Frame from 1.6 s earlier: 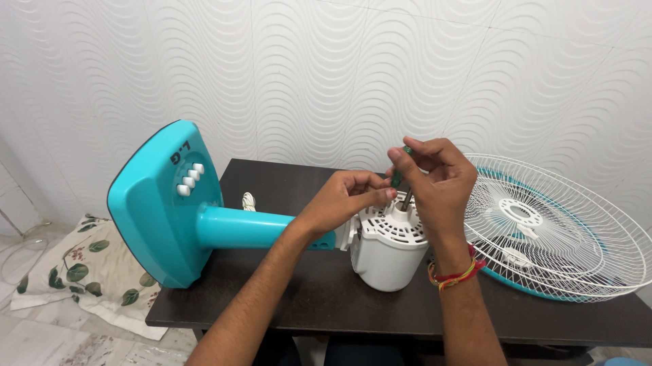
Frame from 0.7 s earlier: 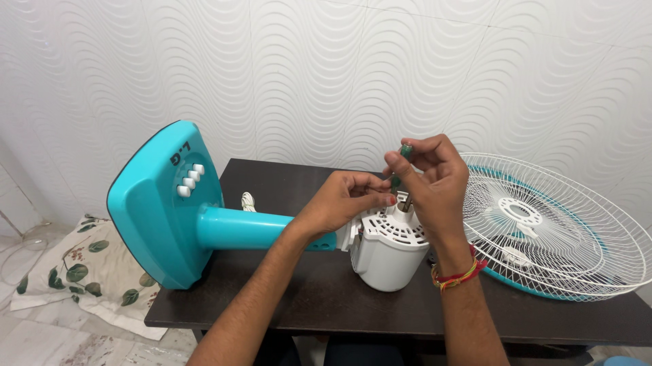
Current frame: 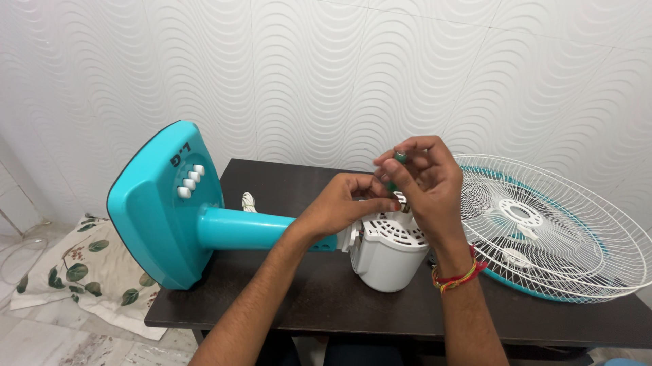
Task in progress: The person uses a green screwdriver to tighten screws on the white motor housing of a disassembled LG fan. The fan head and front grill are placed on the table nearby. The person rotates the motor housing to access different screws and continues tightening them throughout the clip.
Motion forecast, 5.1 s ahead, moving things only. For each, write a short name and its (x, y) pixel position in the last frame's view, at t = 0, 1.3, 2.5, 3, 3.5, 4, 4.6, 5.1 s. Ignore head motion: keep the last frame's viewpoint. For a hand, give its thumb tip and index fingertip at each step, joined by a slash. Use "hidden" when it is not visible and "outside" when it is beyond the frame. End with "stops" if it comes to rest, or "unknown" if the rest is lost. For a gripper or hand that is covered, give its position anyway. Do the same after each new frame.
left hand: (393, 206)/(390, 207) (394, 200)/(385, 203) (391, 200)/(388, 202) (385, 196)/(393, 185) (361, 202)/(355, 193) (313, 259)/(325, 223) (314, 256)/(320, 224) (314, 254)/(323, 219)
right hand: (393, 162)/(399, 149) (394, 158)/(387, 143) (393, 159)/(401, 144) (402, 151)/(387, 137) (403, 152)/(388, 139) (402, 151)/(387, 138) (412, 155)/(402, 139) (410, 157)/(401, 141)

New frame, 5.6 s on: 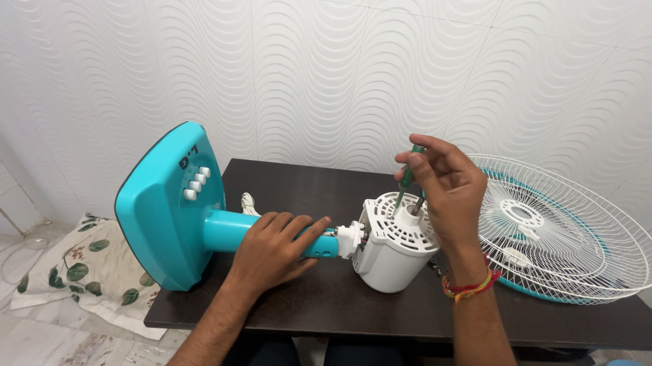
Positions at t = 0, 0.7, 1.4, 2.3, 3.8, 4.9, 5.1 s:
left hand: (315, 257)/(325, 219) (315, 256)/(324, 218) (317, 255)/(323, 219) (318, 257)/(322, 219) (316, 257)/(322, 219) (334, 266)/(317, 218) (343, 264)/(325, 212)

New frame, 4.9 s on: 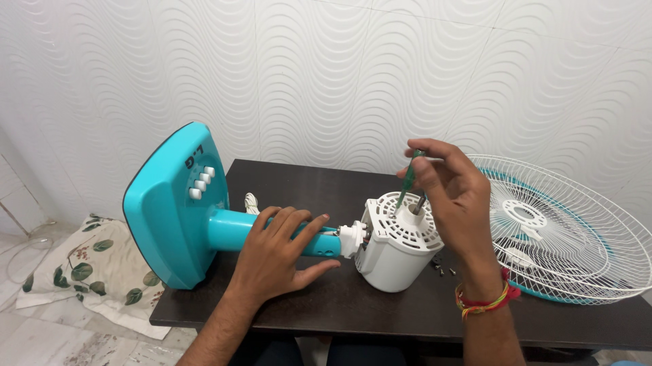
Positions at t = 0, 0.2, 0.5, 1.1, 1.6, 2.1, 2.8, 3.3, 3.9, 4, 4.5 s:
green screwdriver: (409, 180) (411, 183) (410, 181) (412, 180) (485, 202) (452, 243) (454, 246) (458, 247) (460, 248) stops
left hand: (337, 267)/(321, 218) (346, 265)/(329, 212) (395, 266)/(359, 172) (410, 252)/(387, 184) (410, 266)/(384, 176) (407, 262)/(377, 181) (408, 257)/(380, 182) (403, 261)/(383, 190) (404, 262)/(371, 184) (410, 261)/(376, 172) (418, 260)/(386, 184)
right hand: (415, 164)/(414, 145) (411, 167)/(417, 144) (414, 170)/(419, 142) (413, 171)/(423, 145) (485, 167)/(476, 153) (408, 266)/(429, 201) (409, 260)/(428, 204) (409, 264)/(430, 204) (412, 263)/(435, 203) (415, 266)/(436, 201) (420, 256)/(434, 207)

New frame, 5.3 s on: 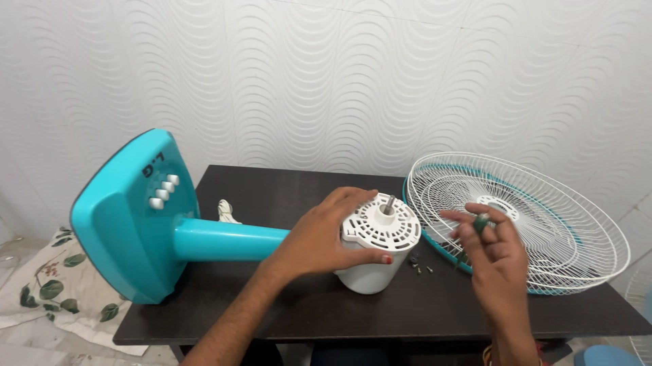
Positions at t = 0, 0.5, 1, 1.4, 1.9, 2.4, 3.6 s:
green screwdriver: (475, 230) (470, 206) (450, 200) (446, 195) (444, 198) (447, 205) (464, 192)
left hand: (389, 265)/(374, 194) (402, 268)/(407, 190) (400, 272)/(402, 206) (400, 270)/(404, 206) (401, 270)/(406, 209) (402, 268)/(405, 207) (390, 269)/(411, 157)
right hand: (468, 228)/(469, 209) (470, 204)/(481, 183) (446, 198)/(461, 179) (438, 193)/(454, 176) (440, 197)/(445, 177) (448, 190)/(449, 186) (470, 183)/(478, 180)

